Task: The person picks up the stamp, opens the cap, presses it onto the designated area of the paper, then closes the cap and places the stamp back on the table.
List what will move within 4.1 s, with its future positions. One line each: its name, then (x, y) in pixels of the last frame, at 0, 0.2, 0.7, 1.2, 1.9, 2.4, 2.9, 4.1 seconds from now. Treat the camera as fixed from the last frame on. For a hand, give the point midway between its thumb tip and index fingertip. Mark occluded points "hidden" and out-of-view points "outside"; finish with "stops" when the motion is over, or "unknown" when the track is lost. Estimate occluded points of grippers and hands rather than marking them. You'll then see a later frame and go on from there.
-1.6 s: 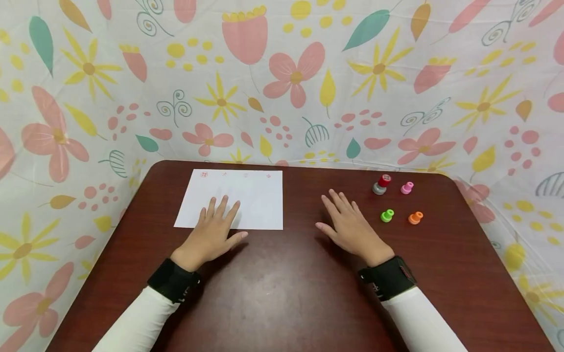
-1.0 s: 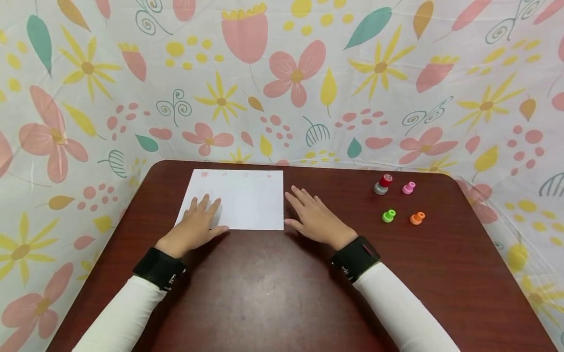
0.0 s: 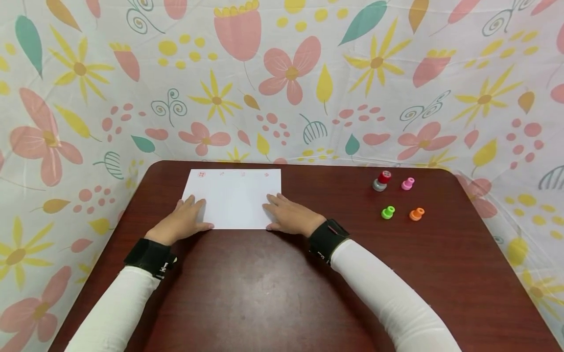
white sheet of paper: (232, 198) (232, 199) (241, 199) (249, 201) (267, 202) (281, 203) (291, 203) (312, 205)
left hand: (216, 213) (216, 213) (223, 215) (231, 217) (247, 219) (259, 220) (269, 221) (288, 227)
right hand: (274, 216) (275, 218) (282, 218) (292, 221) (309, 223) (323, 224) (334, 226) (355, 228)

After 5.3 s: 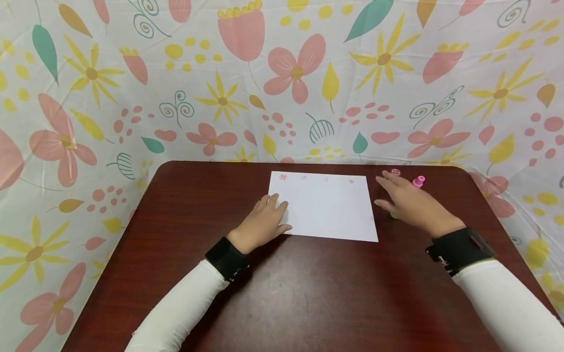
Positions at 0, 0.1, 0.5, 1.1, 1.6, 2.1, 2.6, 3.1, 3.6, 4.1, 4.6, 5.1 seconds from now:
red and gray stamp: (394, 174) (394, 174) (394, 174) (390, 178) (382, 172) (357, 171) (332, 183) (316, 195) (310, 196) (311, 197) (309, 198) (336, 185)
gray stamp cap: (387, 186) (387, 186) (387, 186) (387, 186) (378, 178) (350, 173) (319, 182) (300, 192) (296, 195) (295, 198) (292, 196) (249, 178)
left hand: (297, 216) (296, 216) (287, 223) (290, 230) (283, 218) (294, 206) (306, 186) (309, 183) (310, 189) (310, 193) (303, 193) (260, 177)
right hand: (386, 192) (390, 184) (398, 174) (397, 179) (388, 174) (365, 173) (342, 184) (326, 196) (319, 197) (317, 200) (319, 199) (346, 187)

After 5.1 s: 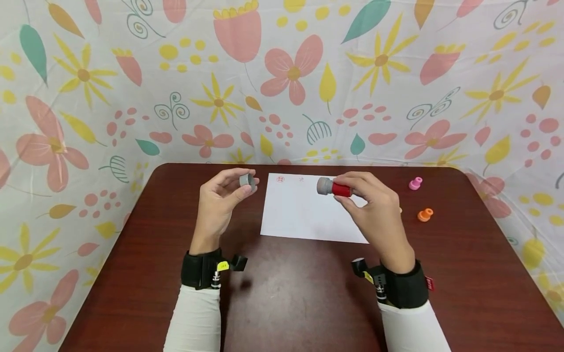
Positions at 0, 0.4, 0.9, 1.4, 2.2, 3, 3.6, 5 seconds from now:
red and gray stamp: (336, 188) (316, 189) (295, 184) (286, 181) (278, 181) stops
right hand: (344, 189) (325, 191) (303, 186) (293, 180) (286, 182) stops

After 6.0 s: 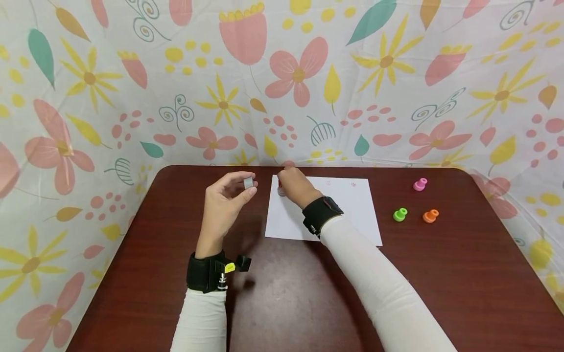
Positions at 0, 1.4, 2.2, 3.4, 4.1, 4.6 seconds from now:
red and gray stamp: (280, 186) (310, 191) (311, 198) (311, 200) (306, 200) (270, 190)
gray stamp cap: (249, 183) (270, 188) (287, 196) (293, 199) (293, 202) (261, 196)
left hand: (262, 181) (285, 187) (302, 197) (309, 199) (312, 199) (281, 191)
right hand: (291, 186) (321, 193) (320, 200) (317, 202) (312, 202) (320, 199)

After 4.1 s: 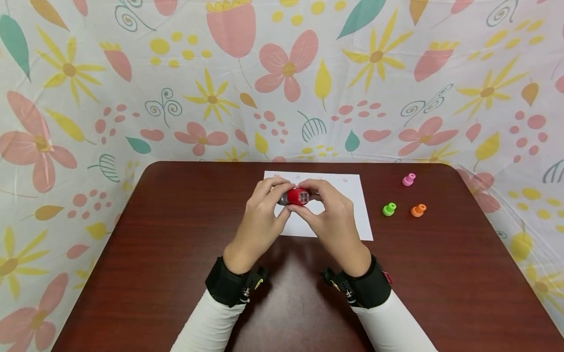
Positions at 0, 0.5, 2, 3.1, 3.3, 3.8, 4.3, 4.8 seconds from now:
red and gray stamp: (296, 197) (260, 187) (207, 171) stops
gray stamp cap: (283, 198) (251, 193) (211, 179) stops
left hand: (303, 195) (272, 187) (219, 169) (214, 166) (216, 168) (244, 195) (258, 222) (261, 225)
right hand: (303, 198) (310, 195) (388, 175) (412, 164) (415, 166) (417, 173) (417, 177) (419, 178)

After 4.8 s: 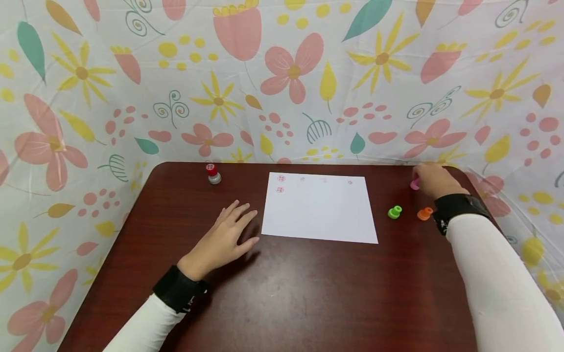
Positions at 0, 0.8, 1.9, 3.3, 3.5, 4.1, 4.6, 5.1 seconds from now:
pink stamp: (416, 182) (410, 164) (332, 186) (323, 188) (319, 186) (309, 182) (304, 181) (301, 185)
pink stamp cap: (414, 186) (405, 167) (322, 186) (289, 182) (281, 180) (272, 177) stops
left hand: (265, 226) (269, 206) (314, 182) (300, 183) (292, 180) (283, 177) stops
right hand: (426, 181) (415, 164) (341, 189) (331, 191) (325, 189) (316, 182) (310, 184) (308, 188)

